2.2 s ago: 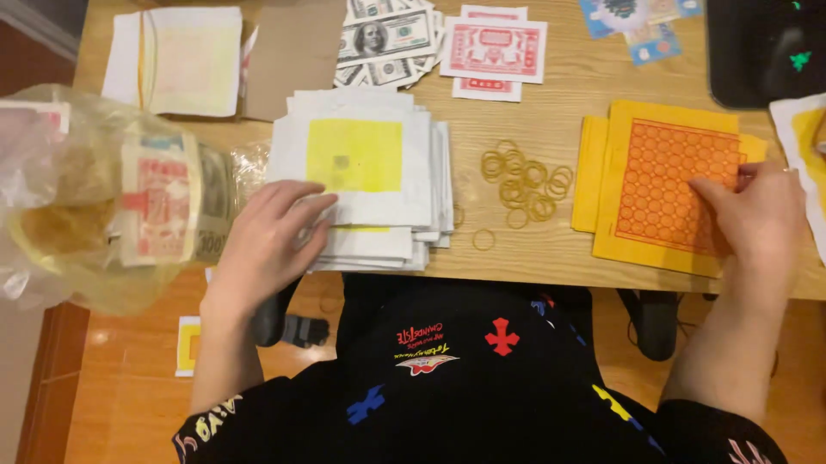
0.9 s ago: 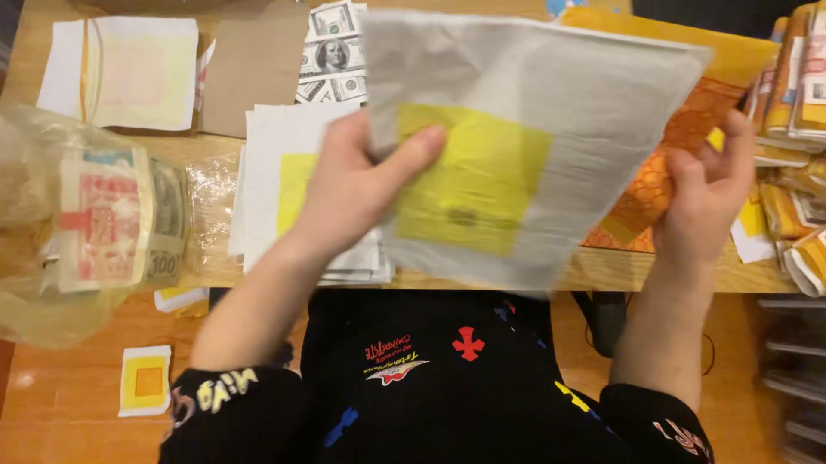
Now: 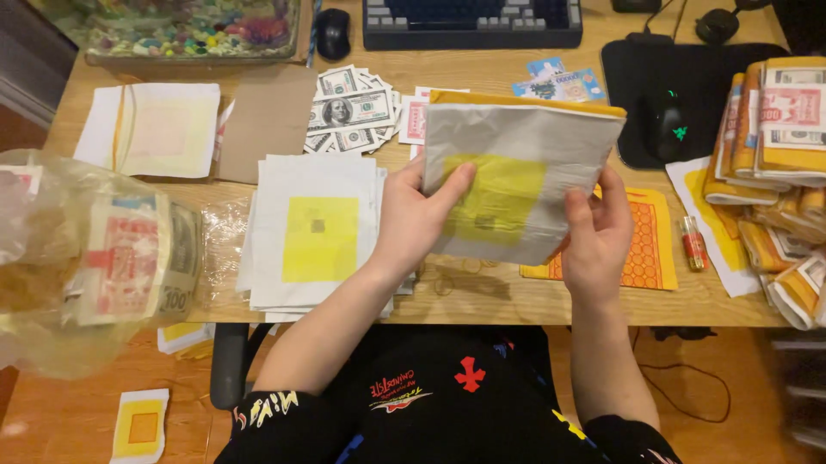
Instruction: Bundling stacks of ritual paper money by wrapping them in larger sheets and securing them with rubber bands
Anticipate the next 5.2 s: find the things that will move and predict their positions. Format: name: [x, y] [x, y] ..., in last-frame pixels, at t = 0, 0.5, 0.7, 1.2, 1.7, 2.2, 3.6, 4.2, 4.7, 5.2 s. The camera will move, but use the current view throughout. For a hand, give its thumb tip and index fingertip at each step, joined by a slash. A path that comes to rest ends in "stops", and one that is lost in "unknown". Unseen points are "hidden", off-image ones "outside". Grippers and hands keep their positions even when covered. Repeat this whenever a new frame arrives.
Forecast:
white joss paper with yellow square: [511, 180] [518, 184] [533, 196] [536, 233] [522, 250] hidden hidden hidden hidden hidden
orange patterned joss paper: [529, 103] [549, 117] [559, 141] [557, 174] [536, 210] [577, 315] [455, 219] [419, 204] [411, 204] [416, 200]
blue ritual banknote: [559, 88] [559, 88] [559, 88] [559, 88] [559, 88] [559, 88] [559, 88] [551, 84] [564, 50] [394, 211]
left hand: [472, 169]/[468, 169] [470, 180]/[414, 111] [482, 194]/[480, 191] [473, 227]/[469, 192] [432, 244]/[461, 206] [415, 334]/[479, 273] [453, 218]/[455, 225] [419, 214]/[426, 207] [410, 205]/[412, 190] [394, 200]/[397, 179]
right hand: [575, 195]/[590, 157] [580, 195]/[599, 169] [599, 202]/[618, 160] [621, 213]/[632, 229] [656, 244]/[576, 205] [645, 262]/[602, 265] [457, 188]/[460, 165] [516, 106]/[538, 105] [578, 62]/[571, 52] [444, 236]/[421, 229]

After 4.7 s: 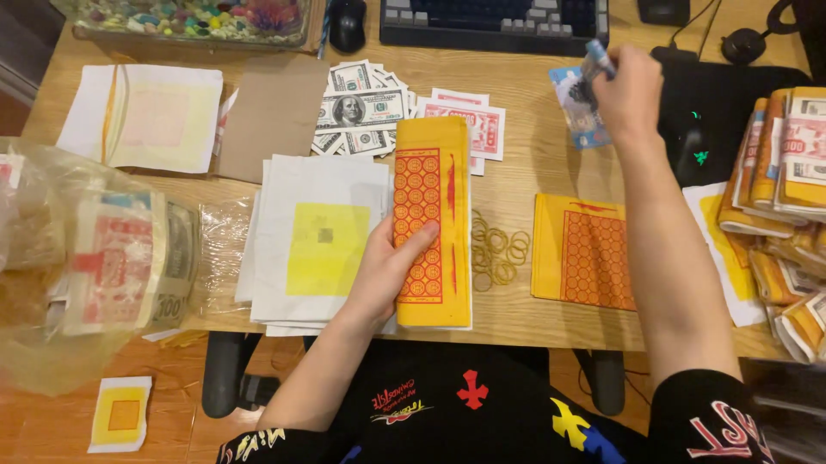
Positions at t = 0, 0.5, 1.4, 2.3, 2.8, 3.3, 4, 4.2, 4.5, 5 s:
orange patterned joss paper: [432, 222] [437, 218] [244, 163] [240, 168] [376, 195] [320, 196] [343, 202] [344, 195] [401, 208] [425, 233]
blue ritual banknote: [598, 62] [422, 241] [241, 176] [211, 180] [376, 221] [319, 214] [339, 214] [340, 201] [398, 204] [423, 195]
imitation hundred-dollar bill: [360, 108] [360, 108] [360, 108] [339, 78] [430, 247] hidden hidden hidden hidden hidden
red and white 500000 note: [478, 126] [478, 126] [478, 126] [478, 126] [478, 126] [478, 126] [447, 102] [476, 90] [475, 245] [477, 242]
left hand: [435, 226]/[435, 206] [417, 219]/[419, 194] [241, 186]/[209, 161] [232, 188]/[215, 153] [370, 206]/[372, 175] [311, 211]/[309, 197] [334, 209]/[333, 182] [333, 199]/[331, 169] [387, 207]/[384, 175] [408, 224]/[421, 190]
right hand: [609, 76]/[603, 64] [472, 264]/[449, 257] [412, 173]/[393, 151] [369, 90]/[368, 81] [425, 191]/[390, 168] [452, 120]/[444, 111] [471, 109]/[457, 90] [494, 92]/[491, 38] [490, 232]/[435, 193] [471, 234]/[419, 215]

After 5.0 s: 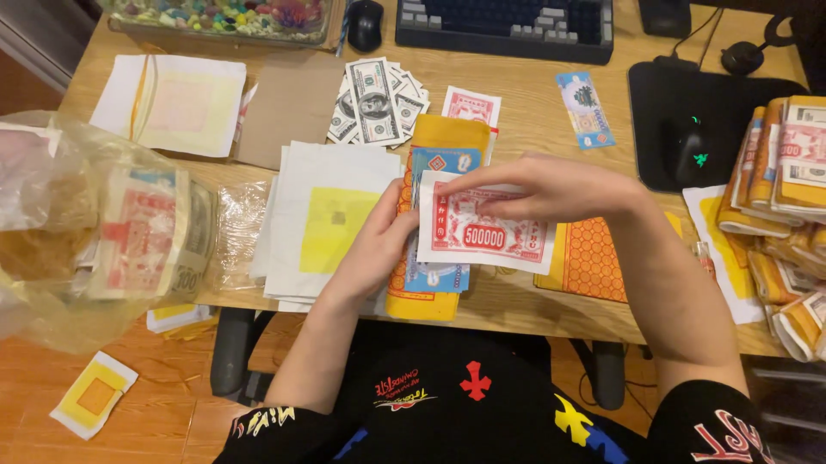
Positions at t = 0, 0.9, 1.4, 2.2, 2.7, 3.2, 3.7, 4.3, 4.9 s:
orange patterned joss paper: [436, 217] [458, 243] [471, 240] [450, 226] [453, 230] [478, 259] [471, 235] [490, 160] [520, 222]
blue ritual banknote: [439, 174] [449, 196] [474, 204] [451, 188] [454, 190] [481, 219] [471, 195] hidden hidden
red and white 500000 note: [487, 223] [470, 237] [490, 240] [465, 225] [467, 231] [490, 262] [486, 240] [499, 217] [516, 189]
rubber band: hidden hidden hidden hidden [503, 223] [506, 234] [510, 248] [517, 209] hidden
left hand: [421, 208]/[434, 177] [441, 215]/[453, 192] [463, 228]/[455, 188] [431, 209]/[441, 188] [435, 212]/[445, 192] [466, 238]/[484, 220] [456, 216]/[467, 200] [530, 211]/[506, 196] [394, 210]/[429, 187]
right hand: [481, 214]/[433, 195] [488, 300]/[486, 221] [486, 234]/[492, 223] [494, 228]/[495, 224] [501, 224]/[503, 219] [515, 241]/[501, 235] [534, 227]/[532, 186] [523, 199]/[527, 185] [519, 239]/[525, 211]

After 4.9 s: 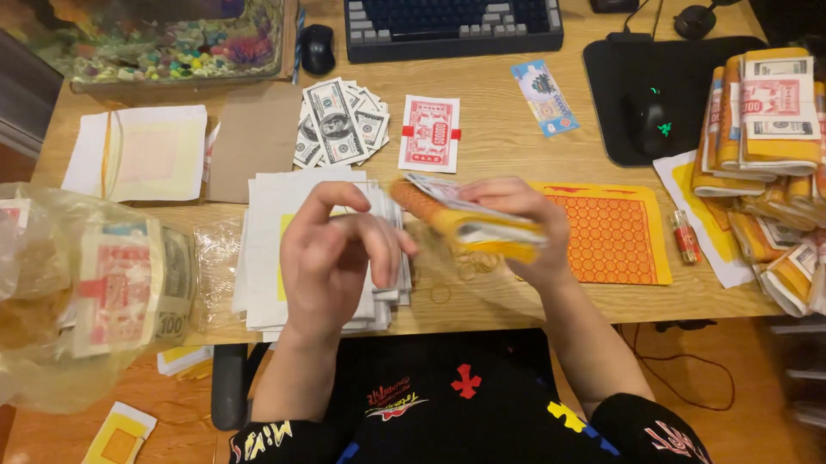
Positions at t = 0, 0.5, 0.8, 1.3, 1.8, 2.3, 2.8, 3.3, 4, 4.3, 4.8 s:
orange patterned joss paper: [471, 222] [454, 175] [460, 173] [431, 189] [469, 242] [505, 228] [671, 173] [464, 241] [458, 236] [462, 239] [453, 225]
blue ritual banknote: hidden [456, 128] [463, 131] [420, 158] [435, 211] [466, 207] [668, 133] [436, 201] [435, 204] [439, 215] [419, 201]
red and white 500000 note: [445, 193] [458, 180] [464, 179] [447, 202] [476, 244] [516, 231] [682, 186] [474, 239] [471, 235] [477, 240] [464, 227]
left hand: [330, 232]/[366, 203] [415, 172]/[427, 164] [418, 174]/[421, 154] [413, 192]/[410, 164] [427, 207]/[423, 191] [428, 223]/[417, 175] [415, 224]/[429, 217] [439, 243]/[438, 230] [434, 239]/[433, 227] [439, 244]/[436, 229] [428, 233]/[421, 233]
right hand: [472, 239]/[476, 210] [482, 155]/[474, 151] [469, 187]/[461, 174] [459, 257]/[454, 226] [522, 280]/[502, 259] [591, 254]/[558, 222] [725, 248]/[658, 194] [576, 264]/[506, 231] [514, 257]/[503, 220] [516, 259]/[508, 224] [503, 270]/[506, 215]

